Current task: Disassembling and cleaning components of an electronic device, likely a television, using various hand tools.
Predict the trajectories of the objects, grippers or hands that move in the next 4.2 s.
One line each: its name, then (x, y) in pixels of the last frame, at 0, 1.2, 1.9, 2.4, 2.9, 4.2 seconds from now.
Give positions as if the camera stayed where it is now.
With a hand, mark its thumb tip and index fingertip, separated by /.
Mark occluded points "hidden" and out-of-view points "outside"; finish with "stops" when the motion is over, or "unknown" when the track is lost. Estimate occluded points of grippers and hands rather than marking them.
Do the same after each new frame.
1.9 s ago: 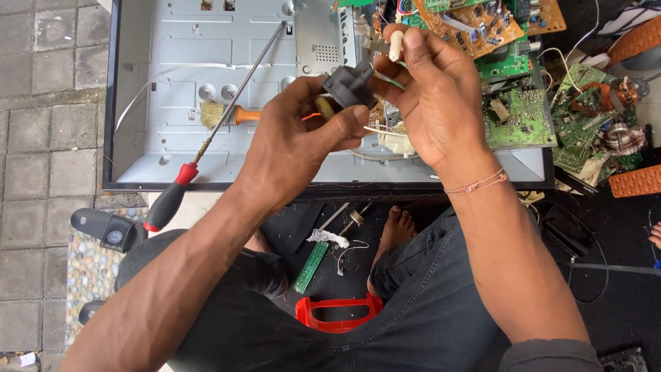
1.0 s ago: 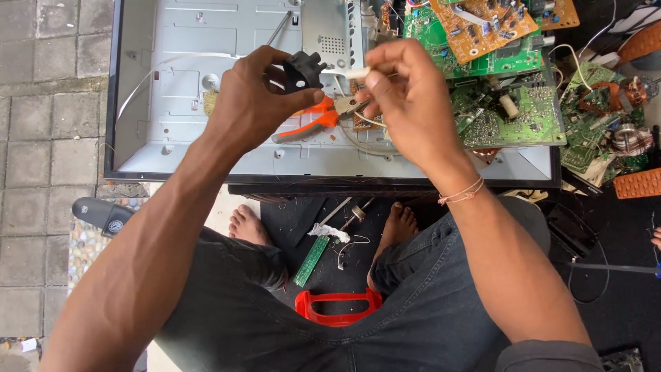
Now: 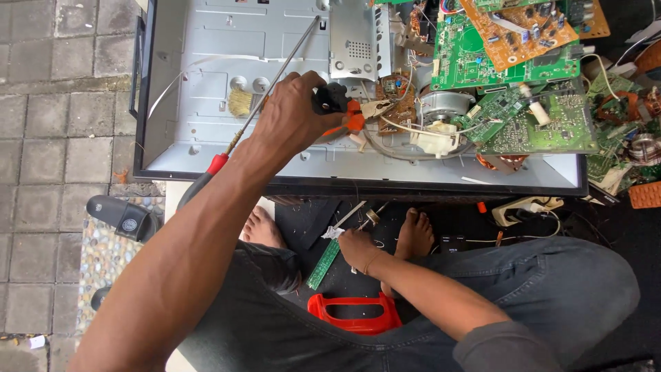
crumpled white tissue: (334, 234) (331, 198) (339, 132) (292, 82) (293, 73) (286, 67)
left hand: (344, 117)/(322, 87) (332, 120)/(327, 141) (343, 144)/(339, 122) (309, 90)/(295, 94) (309, 85)/(293, 86) (292, 76)/(286, 67)
right hand: (341, 245)/(347, 243) (356, 202)/(358, 196) (356, 143)/(353, 118) (352, 289)/(345, 282) (341, 300)/(359, 298) (416, 11)/(426, 14)

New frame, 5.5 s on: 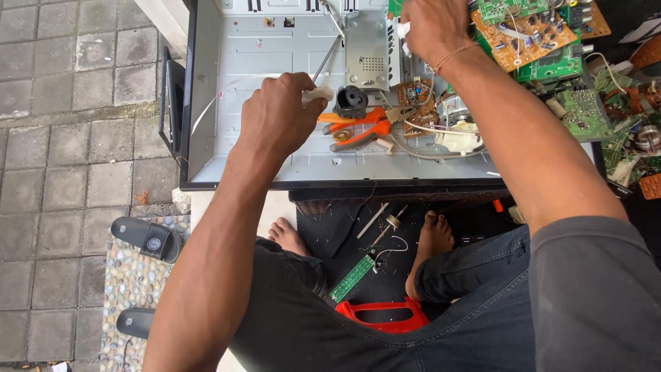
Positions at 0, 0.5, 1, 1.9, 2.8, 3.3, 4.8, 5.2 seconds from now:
crumpled white tissue: (317, 95) (316, 90) (322, 128) hidden hidden hidden hidden hidden
crumpled white tissue: (404, 36) (399, 23) (416, 95) (371, 85) (380, 73) (382, 65) (381, 80) (375, 85)
left hand: (319, 102)/(310, 96) (313, 91)/(316, 90) (296, 131)/(307, 127) (361, 91)/(369, 79) (366, 82)/(359, 90) (357, 59)/(350, 73) (373, 87)/(366, 88) (363, 83)/(367, 76)
right hand: (421, 26)/(407, 24) (417, 18)/(412, 19) (403, 108)/(410, 79) (385, 108)/(367, 73) (391, 87)/(391, 75) (397, 73)/(401, 72) (388, 90)/(386, 76) (385, 92)/(379, 85)

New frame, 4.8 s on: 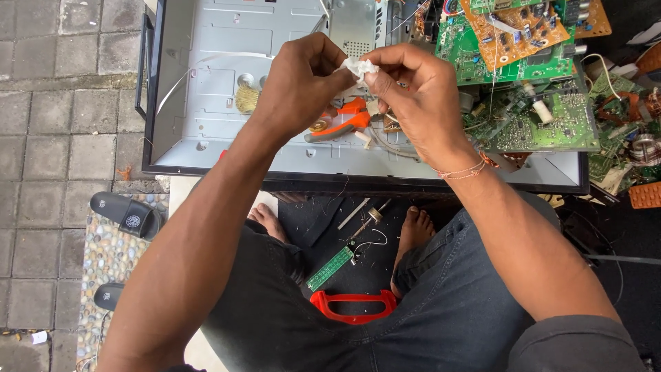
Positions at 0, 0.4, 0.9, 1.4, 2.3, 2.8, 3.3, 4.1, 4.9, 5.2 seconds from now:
black plastic pump housing: (330, 92) (330, 92) (330, 92) (330, 92) (339, 62) (363, 40) (403, 44) (405, 40) (405, 44) (414, 34)
crumpled white tissue: (359, 69) (353, 74) (347, 87) (331, 73) (310, 51) (326, 35) (340, 40) (385, 69) (388, 62) (393, 62)
left hand: (351, 76)/(343, 77) (342, 71)/(346, 63) (358, 62)/(358, 56) (329, 71)/(332, 58) (319, 53)/(320, 44) (336, 37)/(334, 23) (354, 45)/(353, 31) (384, 76)/(396, 62) (383, 81)/(392, 64) (387, 71)/(394, 55)
right hand: (366, 81)/(364, 64) (364, 83)/(355, 75) (360, 87)/(355, 80) (363, 75)/(361, 64) (375, 53)/(367, 61) (397, 28)/(369, 16) (436, 12)/(388, 16) (440, 16)/(393, 18) (445, 20)/(399, 15) (456, 12)/(409, 4)

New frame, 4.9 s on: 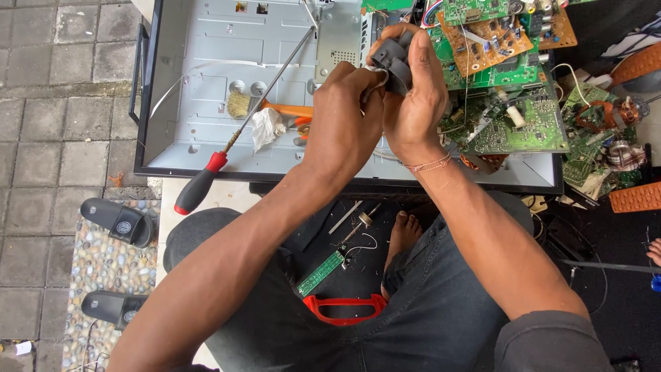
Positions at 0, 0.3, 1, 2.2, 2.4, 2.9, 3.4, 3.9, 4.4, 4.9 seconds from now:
black plastic pump housing: (393, 63) (401, 54) (387, 63) (387, 56) (386, 55) (384, 57) (401, 52) (404, 52) (396, 55) (396, 54)
crumpled white tissue: (378, 79) (382, 79) (378, 102) (375, 83) (360, 66) (372, 86) (362, 100) (368, 97) (380, 69) (387, 67)
left hand: (373, 96)/(382, 80) (377, 87)/(383, 72) (385, 106)/(385, 99) (374, 91)/(384, 87) (353, 67)/(357, 61) (373, 94)/(375, 88) (353, 91)/(366, 91) (361, 91)/(370, 77) (364, 83)/(371, 71) (387, 79)/(380, 71)
right hand: (428, 42)/(387, 37) (437, 36)/(396, 28) (416, 47)/(381, 42) (416, 36)/(387, 29) (418, 34)/(385, 28) (411, 39)/(382, 34) (442, 26)/(404, 22) (447, 22)/(407, 18) (435, 27)/(394, 27) (431, 30)/(394, 28)

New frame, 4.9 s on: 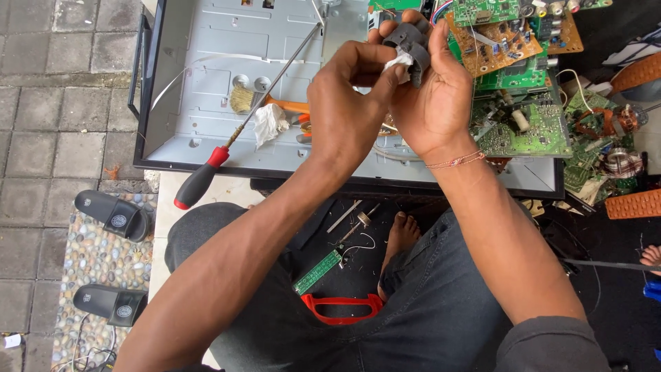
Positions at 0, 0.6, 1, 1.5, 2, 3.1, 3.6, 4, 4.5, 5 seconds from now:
black plastic pump housing: (409, 50) (408, 50) (405, 53) (402, 53) (410, 54) (410, 50) (410, 56) (402, 62) (401, 56) (395, 68)
crumpled white tissue: (399, 63) (391, 60) (385, 58) (379, 55) hidden (381, 33) (385, 42) (385, 51) (377, 45) hidden
left hand: (398, 75)/(391, 67) (395, 78)/(406, 66) (390, 73)/(399, 70) (364, 56)/(372, 54) (382, 72)/(394, 55) (365, 54)/(377, 41) (378, 67)/(387, 42) (374, 77)/(380, 66) (369, 66)/(375, 56) (368, 69)/(374, 62)
right hand: (447, 27)/(408, 22) (444, 25)/(407, 22) (436, 27)/(403, 28) (437, 25)/(402, 21) (447, 26)/(410, 23) (452, 25)/(422, 14) (440, 35)/(423, 21) (437, 36)/(410, 33) (438, 32)/(408, 34) (426, 46)/(398, 51)

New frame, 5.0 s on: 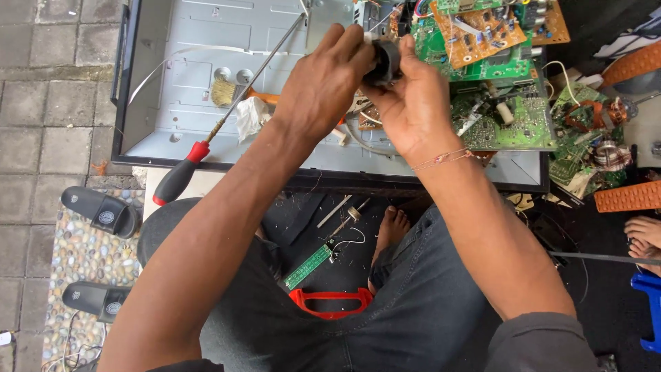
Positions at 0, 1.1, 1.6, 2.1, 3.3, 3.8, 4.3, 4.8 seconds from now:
black plastic pump housing: (382, 62) (387, 51) (380, 55) (382, 66) (386, 65) (380, 66) (388, 53) (392, 50)
crumpled white tissue: hidden (359, 61) (367, 69) (375, 76) hidden (370, 69) (375, 60) (389, 77)
left hand: (355, 63)/(361, 57) (338, 68)/(351, 48) (362, 60)/(358, 59) (352, 82)/(356, 72) (368, 75)/(371, 79) (353, 72)/(351, 72) (357, 64)/(353, 66) (377, 74)/(383, 76)
right hand: (413, 40)/(386, 45) (417, 31)/(388, 17) (404, 30)/(371, 23) (403, 40)/(377, 33) (407, 40)/(380, 35) (398, 43)/(373, 35) (415, 33)/(389, 19) (419, 29)/(394, 18)

